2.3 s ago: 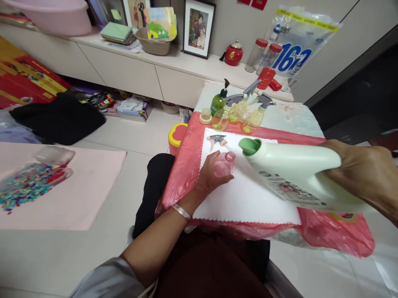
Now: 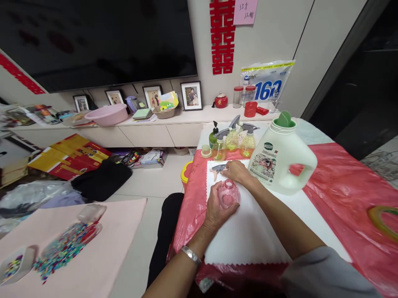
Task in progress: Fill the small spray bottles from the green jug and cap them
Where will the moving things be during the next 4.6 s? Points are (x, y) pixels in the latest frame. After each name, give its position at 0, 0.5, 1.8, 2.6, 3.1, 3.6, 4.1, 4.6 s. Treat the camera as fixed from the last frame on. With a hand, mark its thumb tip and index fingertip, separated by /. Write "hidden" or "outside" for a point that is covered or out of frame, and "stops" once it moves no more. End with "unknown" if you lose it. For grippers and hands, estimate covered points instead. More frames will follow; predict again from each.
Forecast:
gray trigger spray head: (220, 169) (242, 138) (236, 173) (232, 177) (229, 176) stops
left hand: (237, 204)/(222, 182) (238, 204)/(222, 182) (241, 203)/(223, 181) (241, 205)/(224, 182) (228, 190)/(224, 178) (227, 184)/(227, 181) (229, 184)/(225, 179) (225, 182)/(228, 181)
right hand: (223, 171)/(226, 169) (239, 145)/(242, 151) (233, 181)/(229, 176) (231, 182)/(227, 179) (229, 184)/(229, 180) (229, 184)/(230, 178) (231, 184)/(228, 176) (227, 186)/(229, 179)

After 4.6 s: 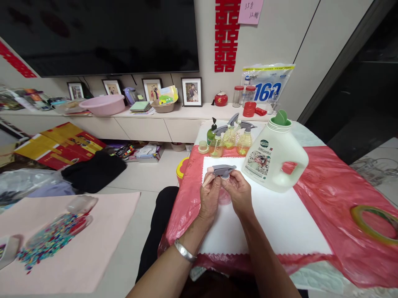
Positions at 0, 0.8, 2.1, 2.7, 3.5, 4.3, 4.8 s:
left hand: (219, 176)/(223, 176) (217, 176)/(220, 173) (225, 180)/(220, 173) (224, 180)/(222, 172) (224, 177)/(222, 172) (221, 178)/(223, 173) (228, 178)/(224, 173)

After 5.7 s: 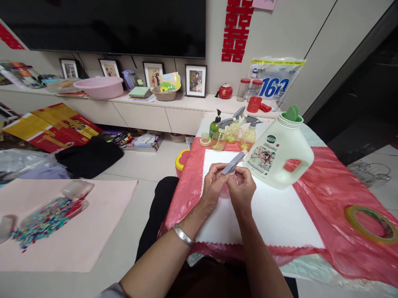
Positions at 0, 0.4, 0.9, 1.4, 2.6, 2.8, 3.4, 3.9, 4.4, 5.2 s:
pink spray bottle: (225, 189) (226, 188) (225, 188) (225, 188) (225, 188) (226, 186) (225, 184) (225, 184) (225, 180) (225, 177)
gray trigger spray head: (233, 164) (234, 163) (233, 163) (234, 163) (235, 164) (237, 164) (236, 165) (237, 165) (237, 163) (242, 161)
left hand: (229, 174)/(228, 167) (233, 173)/(228, 167) (227, 171)/(227, 167) (232, 173)/(229, 168) (229, 177)/(229, 168) (235, 180)/(229, 168) stops
right hand: (226, 175)/(233, 170) (228, 177)/(229, 167) (229, 174)/(231, 169) (227, 176)/(230, 169) (229, 173)/(228, 170) (231, 175)/(229, 170) (230, 174)/(228, 171) (231, 174)/(229, 172) (231, 174)/(228, 170) (236, 176)/(235, 167)

